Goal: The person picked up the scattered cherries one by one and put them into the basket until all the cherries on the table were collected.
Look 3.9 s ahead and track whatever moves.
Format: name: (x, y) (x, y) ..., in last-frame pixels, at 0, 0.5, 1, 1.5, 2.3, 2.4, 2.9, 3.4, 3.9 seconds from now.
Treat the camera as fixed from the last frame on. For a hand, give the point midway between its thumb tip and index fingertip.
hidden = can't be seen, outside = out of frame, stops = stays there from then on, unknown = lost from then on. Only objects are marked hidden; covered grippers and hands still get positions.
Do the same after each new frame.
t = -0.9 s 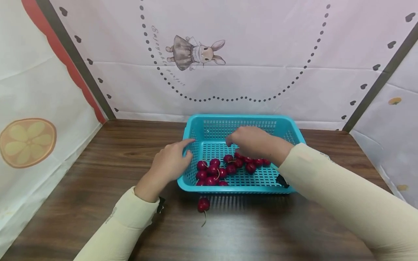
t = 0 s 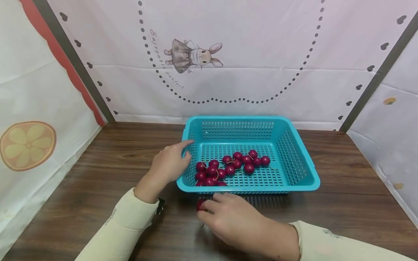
dark red cherry with stem: (201, 205) (200, 207) hidden hidden hidden (218, 154) (234, 132) (238, 136) hidden
right hand: (194, 221) (191, 217) (193, 217) (197, 222) (207, 170) (209, 160) (223, 138) (231, 143) unknown

